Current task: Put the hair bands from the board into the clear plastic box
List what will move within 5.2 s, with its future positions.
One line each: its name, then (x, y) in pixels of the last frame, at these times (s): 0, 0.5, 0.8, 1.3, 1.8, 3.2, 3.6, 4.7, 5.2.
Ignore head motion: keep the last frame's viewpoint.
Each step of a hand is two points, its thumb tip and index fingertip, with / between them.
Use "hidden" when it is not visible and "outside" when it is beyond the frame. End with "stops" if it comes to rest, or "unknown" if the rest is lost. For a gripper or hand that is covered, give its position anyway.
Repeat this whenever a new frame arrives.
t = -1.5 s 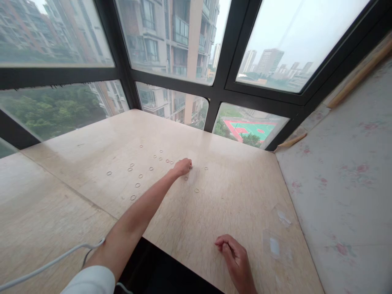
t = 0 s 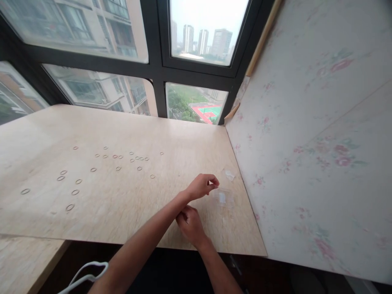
yellow hair band: (153, 176) (153, 176) (153, 176) (153, 176) (149, 180) (222, 189) hidden hidden hidden
left hand: (217, 185)/(217, 187) (192, 185)/(194, 186) (176, 192)/(178, 193) (167, 201)/(172, 198) (169, 203)/(174, 200) (170, 200)/(173, 199) (170, 200)/(173, 199) (94, 160)/(99, 160) (95, 161)/(96, 164)
right hand: (179, 214)/(176, 220) (178, 216)/(171, 220) (179, 206)/(174, 209) (154, 178)/(152, 176) (150, 179)/(151, 178) (222, 188)/(222, 190) (216, 194)/(214, 195) unknown

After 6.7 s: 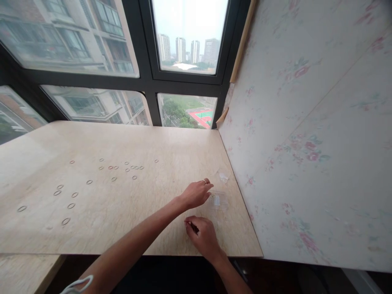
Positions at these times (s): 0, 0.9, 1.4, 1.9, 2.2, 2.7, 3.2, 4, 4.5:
yellow hair band: (102, 167) (102, 167) (102, 167) (102, 174) (104, 178) (117, 179) (202, 189) (216, 194) (215, 195)
left hand: (210, 193)/(213, 189) (153, 199)/(159, 198) (152, 205)/(157, 206) (152, 205)/(158, 204) (152, 204)/(155, 205) (151, 201)/(155, 201) stops
right hand: (188, 224)/(184, 224) (167, 204)/(164, 204) (91, 173)/(95, 173) (100, 177)/(105, 173) (104, 179)/(107, 178) (115, 180)/(117, 181) (199, 189)/(202, 191) (217, 193)/(217, 196) (216, 193)/(216, 196)

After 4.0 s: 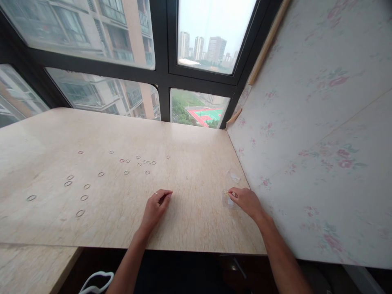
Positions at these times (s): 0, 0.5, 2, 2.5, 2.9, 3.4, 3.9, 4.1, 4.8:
yellow hair band: (86, 186) (86, 186) (86, 186) (83, 193) (85, 192) (155, 177) (229, 191) stops
left hand: (170, 195)/(172, 194) (170, 195)/(172, 194) (83, 190)/(89, 189) (81, 193)/(80, 195) (81, 192)/(82, 195) (153, 179)/(153, 180) (225, 191)/(226, 193) (225, 192)/(225, 193) (217, 189)/(217, 192)

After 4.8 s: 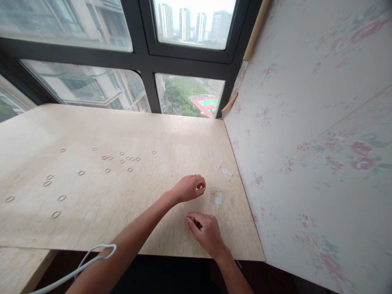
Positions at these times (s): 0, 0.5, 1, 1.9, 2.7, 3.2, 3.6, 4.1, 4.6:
yellow hair band: (108, 171) (108, 171) (108, 171) (108, 171) (111, 174) (117, 175) (116, 177) (163, 186) (228, 196)
left hand: (202, 188)/(202, 191) (161, 198)/(153, 204) (133, 202)/(120, 218) (132, 208)/(121, 220) (135, 205)/(124, 219) (133, 204)/(121, 218) (131, 200)/(121, 214) (128, 199)/(117, 214) (129, 199)/(116, 213)
right hand: (189, 219)/(186, 222) (187, 221)/(186, 221) (149, 212)/(154, 214) (97, 193)/(97, 189) (109, 174)/(114, 175) (116, 178)/(120, 178) (118, 179)/(120, 180) (160, 189)/(165, 190) (229, 196)/(228, 198)

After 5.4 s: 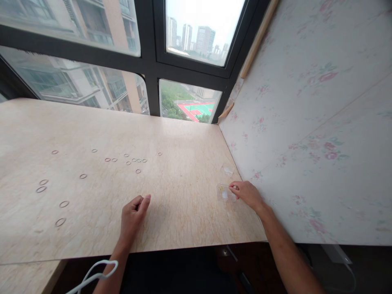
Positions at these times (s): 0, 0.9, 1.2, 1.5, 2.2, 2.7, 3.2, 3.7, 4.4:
green hair band: (140, 160) (140, 160) (140, 160) (140, 160) (140, 160) (140, 164) (159, 165) (227, 188) (230, 190)
left hand: (149, 197)/(137, 212) (149, 197)/(136, 212) (148, 197)/(137, 212) (144, 186)/(138, 193) (138, 164)/(138, 163) (137, 165)/(137, 166) (157, 164)/(156, 165) (225, 188)/(225, 189) (228, 188)/(228, 191)
right hand: (232, 187)/(230, 191) (232, 186)/(230, 191) (220, 199)/(218, 201) (206, 213)/(203, 214) (206, 213)/(204, 212) (206, 212)/(204, 212) stops

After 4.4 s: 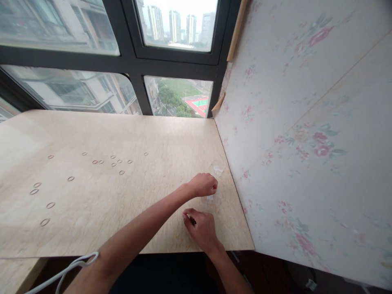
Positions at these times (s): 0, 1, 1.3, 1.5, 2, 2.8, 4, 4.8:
green hair band: (119, 162) (119, 162) (119, 162) (119, 162) (121, 163) (182, 167) hidden hidden
left hand: (212, 189)/(212, 193) (159, 201)/(159, 201) (155, 201)/(152, 202) (153, 200)/(150, 201) (153, 200)/(150, 200) (152, 196)/(152, 197) (151, 196)/(151, 198) (73, 203)/(75, 203)
right hand: (186, 214)/(183, 215) (167, 204)/(170, 204) (124, 171)/(130, 171) (121, 164)/(121, 162) (123, 164)/(125, 164) (181, 168)/(185, 169) (193, 207)/(195, 208) (181, 215)/(185, 212)

